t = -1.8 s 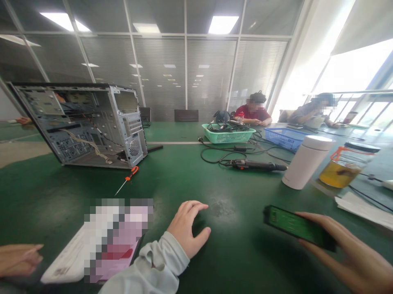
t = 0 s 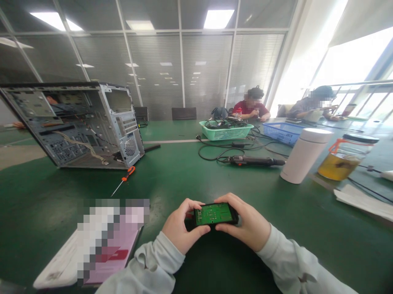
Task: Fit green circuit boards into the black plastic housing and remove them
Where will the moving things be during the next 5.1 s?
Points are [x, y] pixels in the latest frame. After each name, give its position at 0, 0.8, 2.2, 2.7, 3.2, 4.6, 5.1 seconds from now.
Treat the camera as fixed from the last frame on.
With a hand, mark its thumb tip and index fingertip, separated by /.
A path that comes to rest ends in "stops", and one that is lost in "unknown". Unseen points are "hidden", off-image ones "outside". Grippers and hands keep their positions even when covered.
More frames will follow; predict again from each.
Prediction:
green circuit board with small display: [214, 214] [207, 227] [187, 203] [188, 204] [192, 197] hidden hidden
black plastic housing: [216, 216] [226, 243] [255, 205] [298, 220] outside outside [327, 246]
left hand: [207, 227]/[200, 212] [201, 212]/[204, 213] [181, 198]/[198, 204] [185, 199]/[200, 205] [192, 202]/[191, 194] [198, 219]/[204, 206] [198, 219]/[205, 206]
right hand: [216, 224]/[215, 204] [219, 220]/[214, 206] [260, 217]/[261, 204] unknown

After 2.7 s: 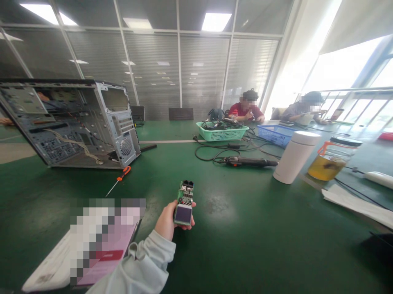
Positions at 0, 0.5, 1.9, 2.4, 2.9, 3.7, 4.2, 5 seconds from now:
green circuit board with small display: [184, 203] [188, 197] hidden hidden [275, 232] hidden hidden [212, 213]
black plastic housing: [289, 218] [378, 250] [378, 250] [314, 241] [278, 237] [213, 218] [209, 215] [216, 216]
left hand: [181, 199]/[196, 205] [188, 202]/[188, 194] [195, 219]/[200, 205] [194, 218]/[201, 205] [193, 222]/[202, 204] [201, 217]/[200, 210] [189, 204]/[196, 203] [203, 218]/[197, 214]

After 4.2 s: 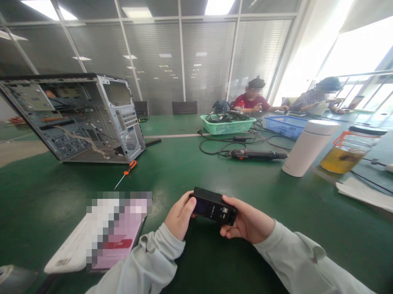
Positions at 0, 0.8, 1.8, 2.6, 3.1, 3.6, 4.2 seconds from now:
green circuit board with small display: hidden [217, 205] [185, 193] [188, 195] [189, 197] [211, 213] [213, 219]
black plastic housing: [214, 207] [221, 208] [224, 190] [239, 197] hidden hidden hidden
left hand: [194, 196]/[201, 196] [208, 210]/[202, 206] [179, 186]/[198, 193] [180, 188]/[198, 194] [183, 190]/[202, 200] [201, 207]/[208, 209] [215, 226]/[214, 211]
right hand: [220, 197]/[213, 207] [219, 209]/[221, 196] [232, 188]/[225, 191] [240, 203]/[244, 192] unknown

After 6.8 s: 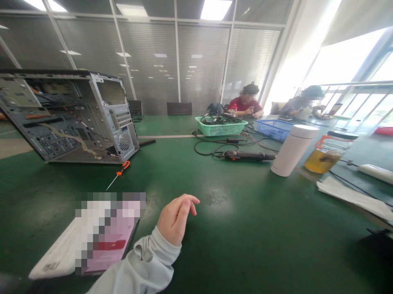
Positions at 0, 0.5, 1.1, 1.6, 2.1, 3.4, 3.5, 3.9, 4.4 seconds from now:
green circuit board with small display: hidden hidden [244, 209] [198, 197] hidden [211, 210] stops
black plastic housing: [382, 247] [298, 224] [246, 210] [200, 202] [204, 211] [213, 207] [213, 208] [212, 209] [214, 212]
left hand: [188, 199]/[199, 204] [189, 199]/[199, 205] [188, 198]/[197, 199] [189, 209]/[189, 185] [184, 191]/[190, 210] [196, 213]/[206, 209] [199, 215]/[207, 208] [201, 212]/[201, 198] [200, 208]/[198, 207]

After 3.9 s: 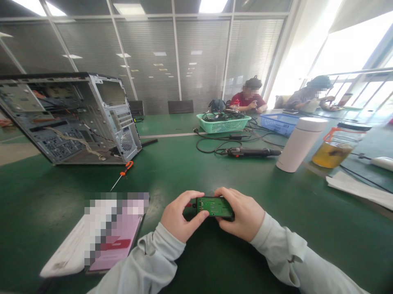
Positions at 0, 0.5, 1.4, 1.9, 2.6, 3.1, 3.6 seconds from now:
green circuit board with small display: [214, 207] [215, 207] [209, 211] [186, 191] [186, 192] [184, 193] [189, 191]
black plastic housing: [216, 207] [217, 210] [220, 228] [219, 199] [276, 201] hidden hidden
left hand: [204, 211]/[204, 197] [203, 206]/[201, 205] [208, 210]/[206, 226] [178, 185]/[197, 194] [177, 184]/[196, 192] [176, 189]/[198, 194] [182, 186]/[192, 190]
right hand: [222, 216]/[216, 200] [211, 219]/[218, 201] [215, 205]/[208, 200] [226, 188]/[225, 196] [276, 206]/[267, 206] unknown

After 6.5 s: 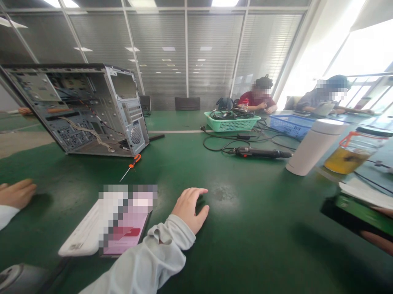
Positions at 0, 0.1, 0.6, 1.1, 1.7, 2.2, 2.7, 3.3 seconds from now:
green circuit board with small display: hidden [308, 205] [215, 187] [217, 190] [219, 193] [220, 198] [213, 207] [192, 184]
black plastic housing: hidden [308, 211] [216, 192] [221, 199] [221, 195] [225, 203] [228, 226] [230, 199]
left hand: [205, 206]/[208, 193] [207, 206]/[208, 193] [204, 196]/[199, 183] [200, 187]/[204, 191] [208, 198]/[205, 190] [212, 199]/[205, 197] [202, 194]/[209, 200] [186, 180]/[200, 186]

